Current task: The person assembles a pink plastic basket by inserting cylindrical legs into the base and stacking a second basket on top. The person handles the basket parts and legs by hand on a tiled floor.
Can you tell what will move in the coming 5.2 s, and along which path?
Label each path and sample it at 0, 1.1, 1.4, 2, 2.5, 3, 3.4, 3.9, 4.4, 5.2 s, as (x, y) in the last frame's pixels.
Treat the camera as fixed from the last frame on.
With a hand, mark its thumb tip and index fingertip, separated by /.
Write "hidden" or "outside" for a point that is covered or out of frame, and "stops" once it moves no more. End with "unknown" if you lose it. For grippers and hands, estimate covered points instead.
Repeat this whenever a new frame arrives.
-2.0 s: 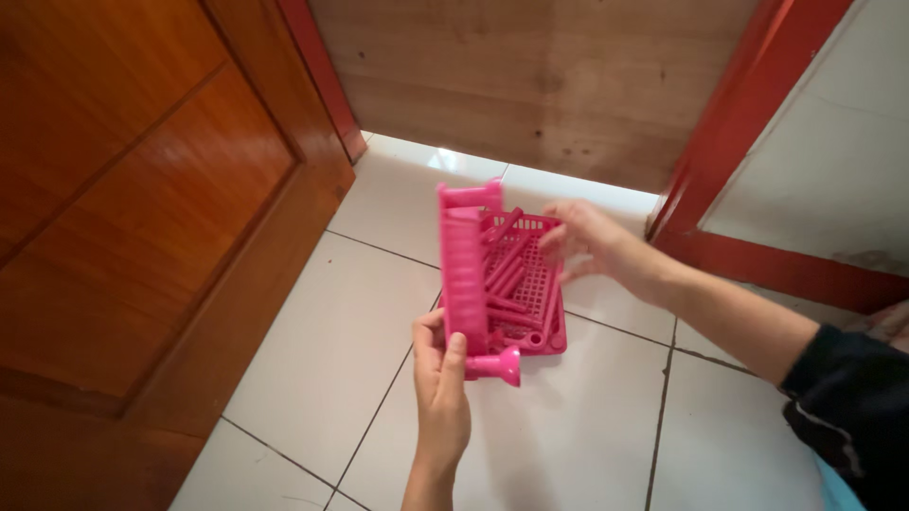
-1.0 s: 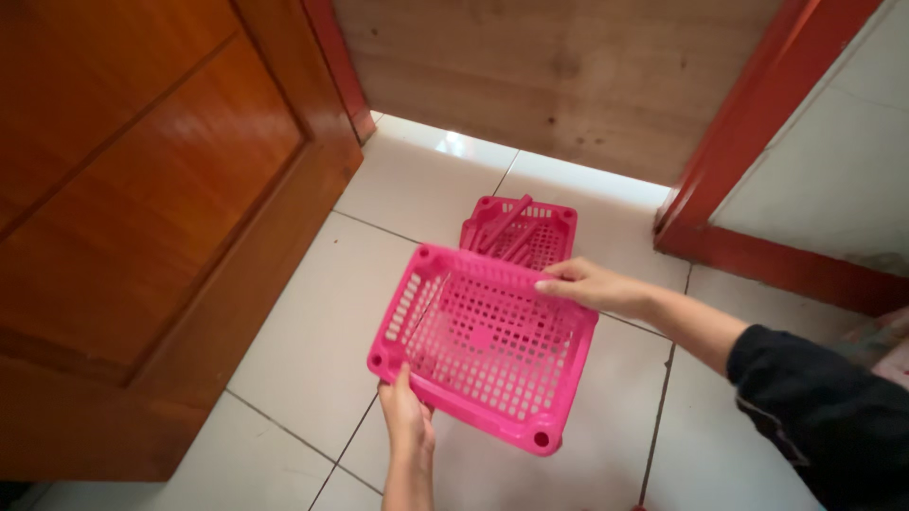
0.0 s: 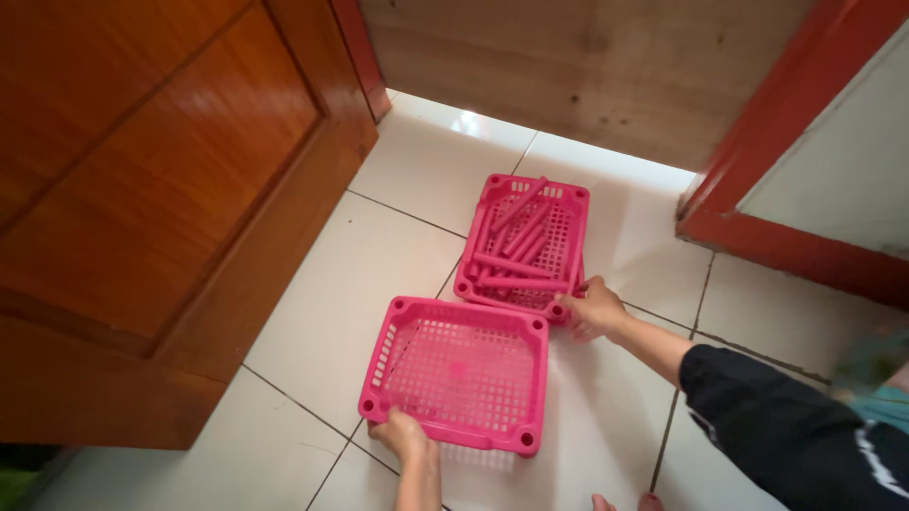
pink basket with feet: (457, 372) (517, 359) stops
pink perforated basket: (525, 244) (534, 227) stops
pink cylindrical leg: (511, 265) (511, 265) (515, 263) (547, 238) (629, 265) (611, 277) (605, 280) (613, 284) (602, 284) (602, 285)
left hand: (396, 406)/(383, 396) (468, 391)/(413, 413) (440, 374)/(416, 355) (545, 432)/(542, 388) (559, 423)/(549, 379) stops
right hand: (562, 298)/(582, 295) (583, 266)/(566, 243) (553, 276)/(540, 258) (559, 271)/(560, 246) (614, 291)/(617, 276) (602, 295)/(603, 284) (602, 296)/(598, 287) (603, 300)/(601, 289) (616, 283)/(592, 265) (615, 275)/(610, 269)

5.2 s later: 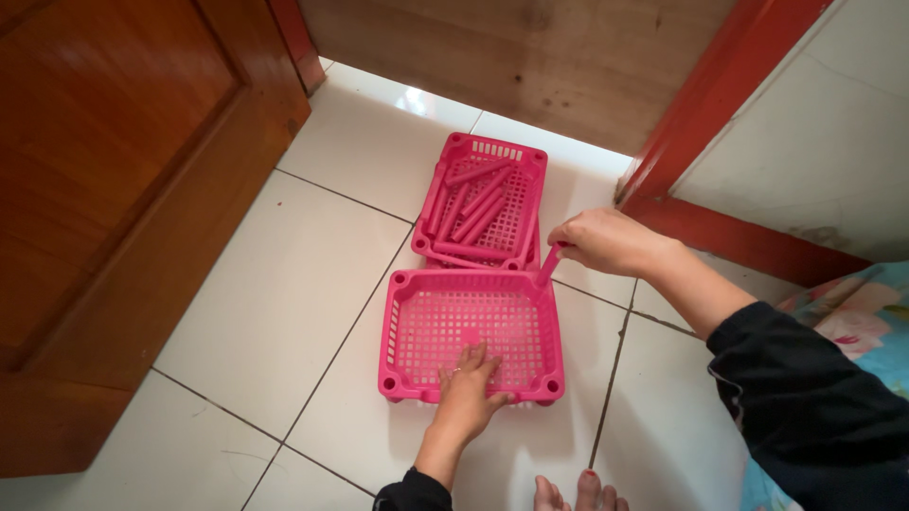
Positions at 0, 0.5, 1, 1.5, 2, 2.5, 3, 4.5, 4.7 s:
pink basket with feet: (470, 335) (470, 335) (470, 335) (470, 335) (470, 335) (470, 335) (431, 319) (426, 309) (424, 309)
pink cylindrical leg: (550, 263) (549, 261) (559, 258) (589, 221) (536, 209) (479, 196) (417, 181) stops
pink cylindrical leg: (472, 251) (472, 251) (472, 251) (482, 243) (508, 222) (526, 249) (510, 286) (520, 323) (518, 321)
left hand: (513, 401)/(499, 357) (512, 399)/(498, 357) (488, 348)/(486, 323) (445, 249)/(445, 232) (503, 239)/(493, 219) (499, 385)/(484, 322) (470, 366)/(445, 307) (469, 354)/(443, 300) (469, 353)/(441, 300)
right hand: (562, 253)/(557, 247) (556, 253)/(562, 248) (559, 252)/(562, 248) (557, 248)/(559, 243) (527, 268)/(519, 224) (501, 284)/(508, 266) (506, 314)/(507, 297) (515, 339)/(515, 328) (514, 340)/(515, 329)

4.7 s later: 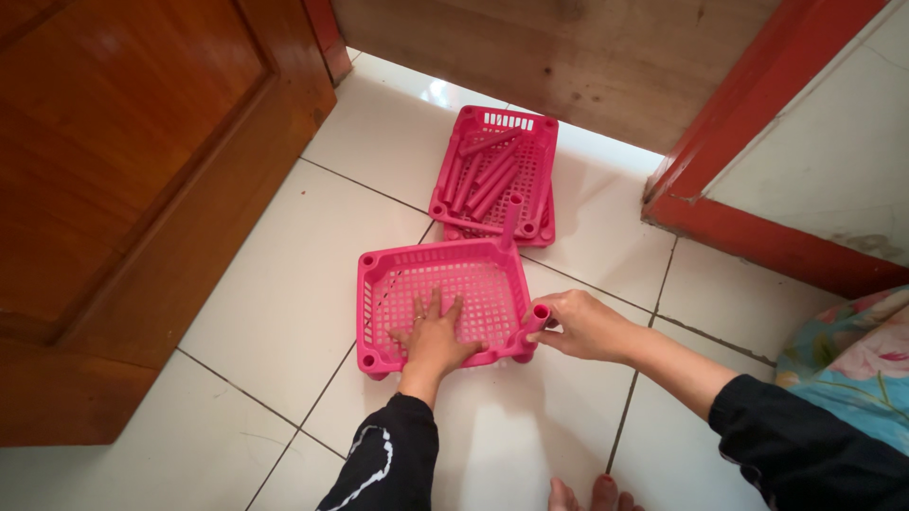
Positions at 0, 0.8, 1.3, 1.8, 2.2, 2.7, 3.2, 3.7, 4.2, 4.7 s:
pink basket with feet: (442, 305) (395, 318) (392, 317) (412, 300) (436, 293) (438, 286) (439, 279) stops
pink perforated basket: (496, 172) (504, 156) (541, 200) (595, 249) (602, 247) stops
pink perforated basket: (500, 236) (495, 223) (540, 274) (604, 335) stops
pink cylindrical leg: (533, 324) (392, 179) stops
pink cylindrical leg: hidden hidden hidden (617, 275) (622, 275) (620, 216) (504, 308) (498, 322) stops
left hand: (485, 352)/(459, 297) (451, 333)/(404, 299) (447, 326)/(403, 297) (442, 313)/(412, 294) (423, 354)/(421, 314) (456, 345)/(435, 326) (463, 336)/(441, 321) (467, 337)/(439, 314) stops
right hand: (532, 341)/(533, 329) (538, 253)/(510, 208) (576, 272)/(567, 252) (639, 297)/(632, 293) (616, 285)/(624, 268) (621, 220)/(628, 208) (510, 323)/(511, 303) (501, 334)/(507, 315) (502, 342)/(509, 326) (495, 337)/(502, 318)

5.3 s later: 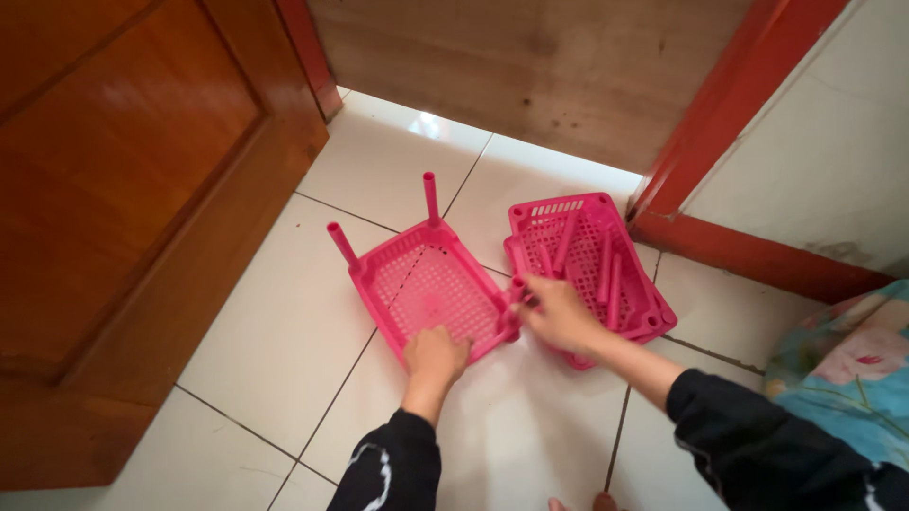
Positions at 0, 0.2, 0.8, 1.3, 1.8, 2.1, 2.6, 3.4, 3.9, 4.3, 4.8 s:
pink cylindrical leg: (514, 302) (511, 252) stops
pink cylindrical leg: (572, 286) (572, 283) (574, 274) (583, 231) (490, 340) (486, 346) stops
left hand: (471, 339)/(446, 344) (451, 356)/(450, 356) (435, 356)/(433, 328) (455, 375)/(455, 351) (458, 372)/(452, 352) (461, 372)/(454, 355) stops
right hand: (514, 306)/(512, 291) (557, 294)/(538, 269) (577, 285)/(583, 268) (604, 218)/(594, 218) (491, 351)/(489, 338) (484, 358)/(490, 350) (477, 360)/(492, 348) (491, 344)/(485, 340) (493, 356)/(498, 344) (486, 353)/(490, 337) (588, 294)/(611, 268)

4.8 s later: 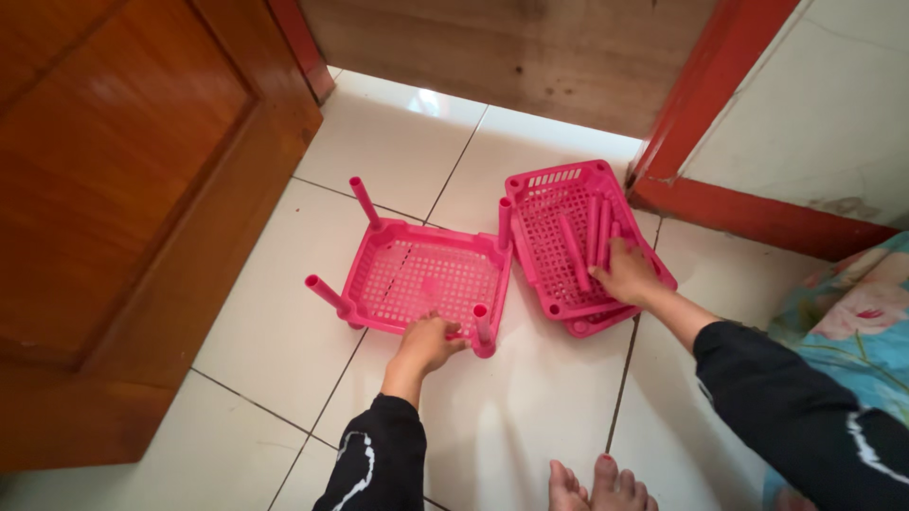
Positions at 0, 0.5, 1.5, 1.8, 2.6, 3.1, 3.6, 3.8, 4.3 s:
pink basket with feet: (428, 285) (425, 285) (425, 285) (425, 285) (425, 285) (425, 285) (397, 277) (356, 254) (351, 260)
pink perforated basket: (582, 238) (582, 238) (581, 248) (599, 225) (448, 143) (471, 161) (529, 143) (525, 147) (529, 155)
pink cylindrical leg: (504, 223) (504, 223) (504, 223) (504, 223) (504, 223) (504, 223) (504, 223) (504, 223) (400, 264)
pink cylindrical leg: (481, 324) (481, 324) (481, 324) (481, 324) hidden hidden (424, 330) (389, 326) (298, 318)
bunch of pink cylindrical legs: (596, 241) (580, 247) (597, 245) (641, 165) (578, 276) (593, 291) stops
left hand: (466, 345)/(454, 328) (529, 362)/(530, 350) (564, 307)/(551, 310) (570, 291)/(560, 293) (455, 242)/(454, 244) (481, 258)/(479, 261) (426, 331)/(428, 314) (348, 300)/(316, 272) (416, 258)/(411, 263)
right hand: (587, 268)/(609, 241) (589, 281)/(605, 244) (605, 274)/(613, 251) (623, 204)/(641, 182) (599, 312)/(595, 291) (569, 201)/(566, 191) (609, 196)/(599, 187) (606, 197)/(596, 190) (604, 203)/(591, 197)

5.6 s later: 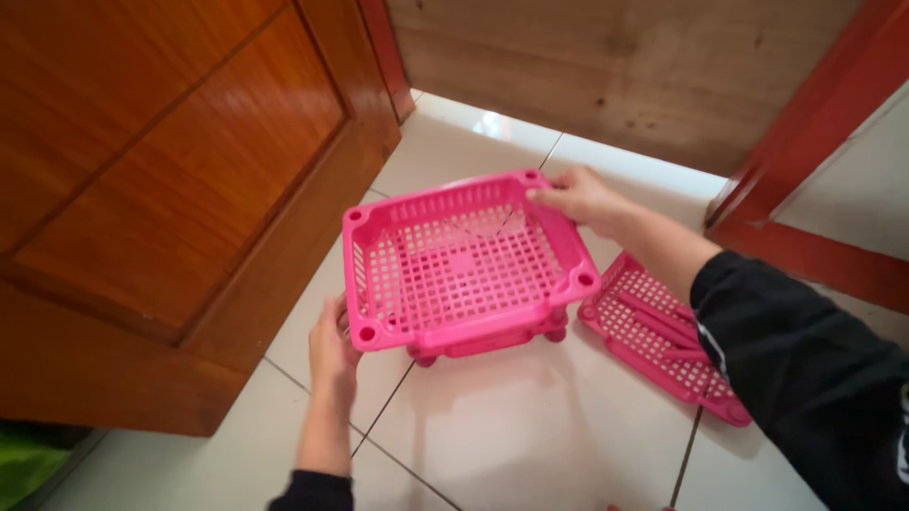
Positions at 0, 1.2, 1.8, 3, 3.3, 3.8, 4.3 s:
left hand: (329, 304)/(358, 294) (358, 276)/(386, 272) (356, 275)/(387, 274) (364, 304)/(400, 311) (366, 304)/(408, 313) (386, 304)/(409, 314) (386, 304)/(404, 318)
right hand: (530, 197)/(533, 202) (557, 243)/(553, 240) (560, 252)/(557, 250) (580, 257)/(551, 277) (583, 260)/(551, 272) (580, 260)/(549, 274) (569, 273)/(554, 305)

